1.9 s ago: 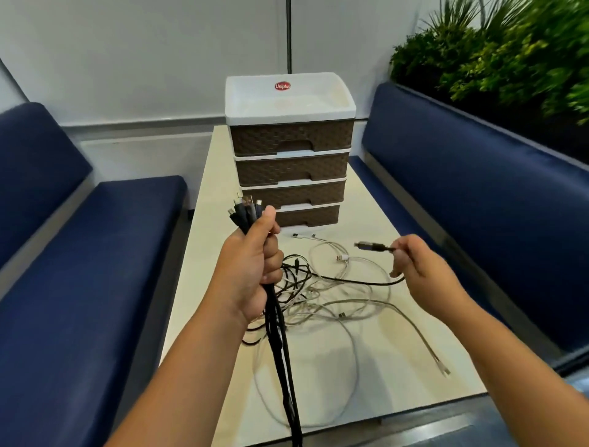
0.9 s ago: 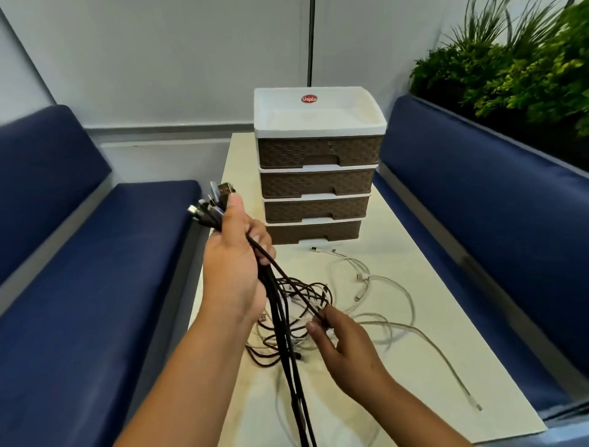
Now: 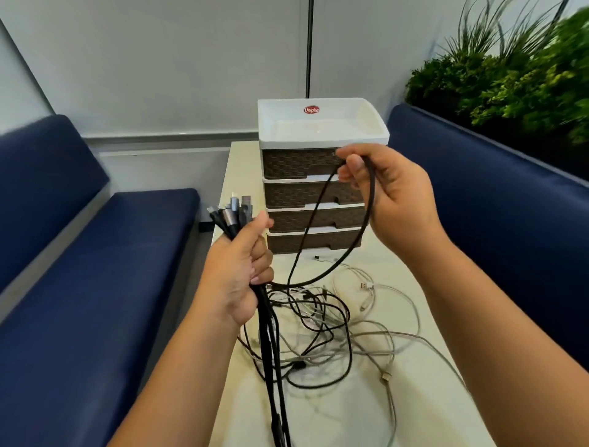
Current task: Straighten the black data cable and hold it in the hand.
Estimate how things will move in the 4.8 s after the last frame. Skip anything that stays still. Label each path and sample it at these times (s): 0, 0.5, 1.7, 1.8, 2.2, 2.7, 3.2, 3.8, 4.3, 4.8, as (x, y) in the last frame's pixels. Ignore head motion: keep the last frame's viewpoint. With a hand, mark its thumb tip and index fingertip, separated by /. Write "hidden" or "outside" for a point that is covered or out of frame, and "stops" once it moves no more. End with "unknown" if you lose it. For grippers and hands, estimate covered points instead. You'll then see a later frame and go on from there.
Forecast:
bundle of black cables: (265, 318) (287, 309) (279, 324) (285, 344) outside outside outside outside outside outside
black cable with silver plugs: (368, 170) (371, 160) (376, 282) (375, 309) (420, 438) outside outside hidden hidden hidden
left hand: (266, 216)/(270, 225) (306, 205)/(312, 223) (288, 212)/(305, 209) (294, 220)/(313, 218) (367, 287)/(382, 279) (505, 420)/(525, 392) outside (551, 416)/outside outside/(463, 385) (341, 402)/(361, 438)
right hand: (353, 156)/(338, 152) (314, 241)/(314, 217) (490, 153)/(474, 167) (510, 182)/(496, 198) (575, 317)/(547, 334) outside outside outside outside outside

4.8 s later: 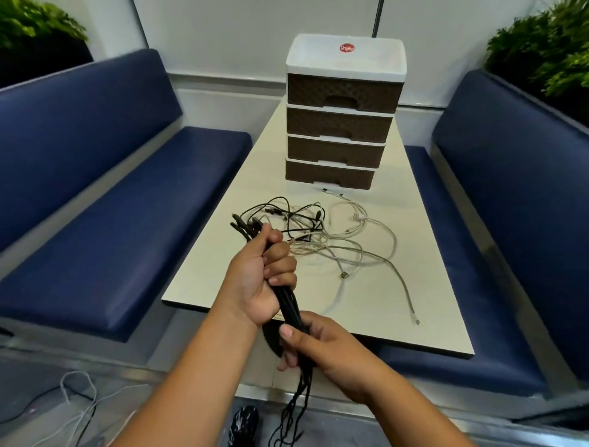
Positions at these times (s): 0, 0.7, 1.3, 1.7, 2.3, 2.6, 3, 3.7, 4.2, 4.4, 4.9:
bundle of black cables: (289, 309) (239, 236) (223, 218) (242, 205) (249, 207) (248, 203) (230, 195) (234, 199) (211, 164) (211, 167) (226, 187)
black data cable: (285, 221) (285, 221) (315, 200) (297, 174) (276, 194) (267, 209) (273, 229) (275, 201) (273, 199) (275, 180) (253, 90)
left hand: (271, 222)/(274, 238) (245, 175)/(260, 173) (236, 158)/(240, 165) (257, 146)/(272, 151) (266, 151)/(275, 166) (256, 146)/(262, 167) (224, 125)/(228, 137) (263, 137)/(260, 146) (246, 101)/(236, 111) (242, 100)/(240, 117) (254, 134)/(268, 132)
right hand: (277, 331)/(282, 344) (281, 234)/(283, 224) (299, 155)/(292, 165) (298, 110)/(284, 111) (258, 172)/(259, 175) (253, 197)/(256, 206) (272, 229)/(275, 234) (244, 152)/(228, 141) (277, 183)/(279, 187) (288, 153)/(291, 163) (306, 59)/(306, 73)

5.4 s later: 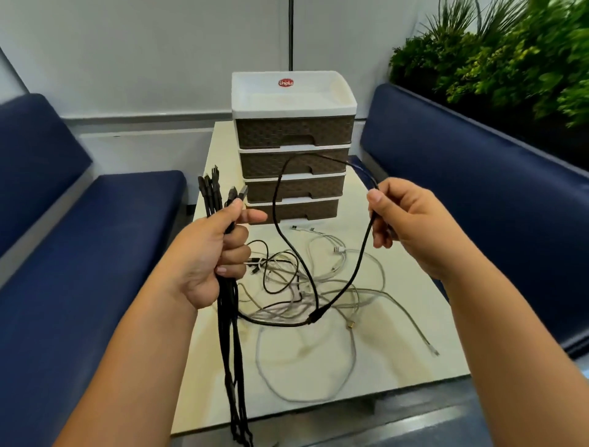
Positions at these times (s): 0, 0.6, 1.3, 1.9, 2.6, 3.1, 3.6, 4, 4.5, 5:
bundle of black cables: (228, 304) (296, 397) (436, 421) (368, 356) (253, 312) (219, 287) (192, 286) (204, 282) (225, 283) (217, 291)
black data cable: (279, 184) (337, 383) outside (385, 433) (305, 354) hidden hidden hidden hidden hidden
thin black data cable: (279, 272) (279, 272) (279, 272) (279, 272) (279, 272) (273, 274) (247, 196) (238, 126) (253, 248) (239, 268)
tangle of white cables: (336, 286) (336, 286) (336, 286) (336, 286) (336, 286) (336, 286) (336, 286) (336, 286) (336, 286) (321, 286)
left hand: (239, 201)/(263, 217) (294, 218)/(333, 253) (431, 214)/(479, 258) (319, 221)/(352, 277) (211, 209)/(207, 240) (194, 206)/(194, 226) (179, 209)/(176, 228) (202, 199)/(227, 208) (243, 202)/(248, 215) (231, 223)/(220, 232)
right hand: (370, 194)/(372, 213) (395, 379)/(408, 390) outside/(393, 418) (353, 402)/(400, 419) (311, 388)/(286, 378) (271, 253)/(270, 251) (251, 187)/(245, 192) (267, 63)/(260, 70) (264, 259)/(256, 254) (271, 260)/(263, 265)

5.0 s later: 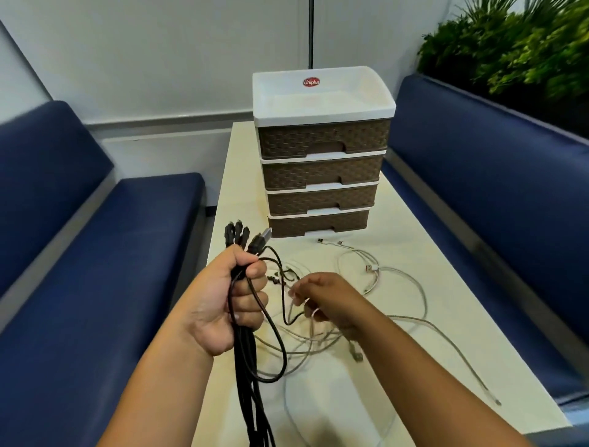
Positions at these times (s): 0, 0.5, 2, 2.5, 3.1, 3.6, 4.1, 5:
bundle of black cables: (245, 350) (235, 360) (228, 373) (268, 397) outside outside outside outside
thin black data cable: (267, 309) (252, 273) (255, 253) (325, 243) outside outside outside outside
tangle of white cables: (354, 313) (344, 308) (369, 299) stops
left hand: (258, 261)/(246, 276) (252, 273)/(234, 289) (246, 270)/(224, 288) (307, 265)/(311, 312) (421, 371)/(444, 423) (428, 426)/outside outside unknown
right hand: (301, 290)/(292, 297) (369, 253)/(357, 256) (346, 224)/(341, 238) (495, 162)/(479, 133) outside outside outside outside

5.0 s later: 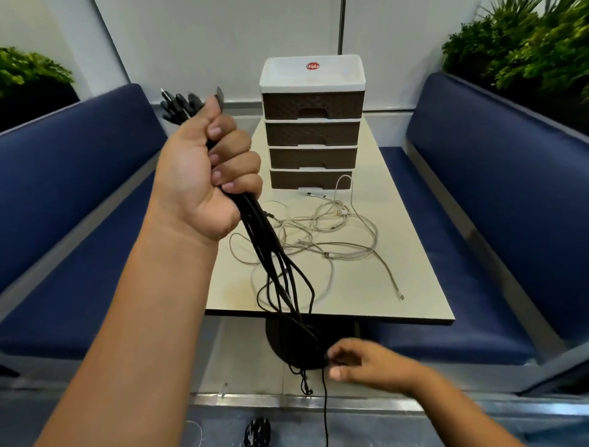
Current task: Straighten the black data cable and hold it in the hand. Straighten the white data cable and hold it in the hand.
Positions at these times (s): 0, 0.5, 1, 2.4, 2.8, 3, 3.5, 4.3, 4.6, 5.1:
bundle of black cables: (260, 230) (279, 217) (260, 227) (261, 224) (240, 217) (231, 206) (235, 209) (222, 198) (225, 195) (236, 194)
thin black data cable: (308, 300) (319, 313) hidden hidden hidden hidden hidden hidden hidden hidden
white data cable with taped plug: (294, 240) (294, 240) (294, 240) (294, 240) (294, 240) (294, 240) (293, 254) (291, 95) (313, 6) (277, 122)
left hand: (219, 100)/(215, 138) (238, 41)/(227, 90) (211, 56)/(203, 100) (220, 96)/(237, 109) (203, 104)/(220, 109) (207, 127)/(218, 135) (227, 147)/(232, 156) (222, 138)/(226, 144) (226, 136)/(233, 140) (237, 128)/(256, 150)
right hand: (326, 374)/(331, 366) (281, 361)/(296, 361) (350, 373)/(357, 387) (282, 342)/(311, 348) (302, 353)/(304, 341) (330, 329)/(324, 332) (290, 246)/(287, 243) (283, 97)/(282, 99) (301, 9)/(299, 15) (249, 104)/(250, 105)

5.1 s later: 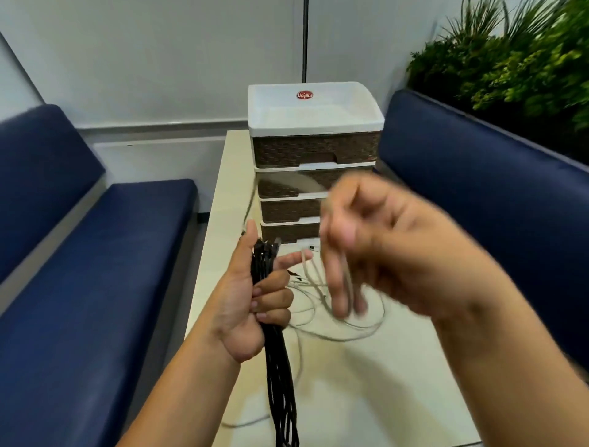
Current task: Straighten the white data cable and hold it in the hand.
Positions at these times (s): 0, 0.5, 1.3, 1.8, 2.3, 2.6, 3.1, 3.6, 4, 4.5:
bundle of black cables: (276, 350) (270, 363) (272, 362) (321, 397) outside outside outside outside outside outside
white data cable with taped plug: (336, 221) (377, 293) (378, 423) (366, 441) outside outside outside outside outside outside
left hand: (254, 221)/(298, 263) (280, 281)/(301, 281) (257, 252)/(280, 267) (355, 284)/(369, 320) (417, 343)/(418, 389) (403, 330)/(431, 376) outside/(542, 433) (390, 416)/outside (399, 446)/outside outside
right hand: (330, 232)/(329, 230) (388, 317)/(394, 329) (391, 432)/(391, 439) (337, 294)/(330, 330) (399, 197)/(379, 201) (536, 259)/(505, 318) outside outside (392, 432)/(396, 410) (495, 430)/(504, 437)

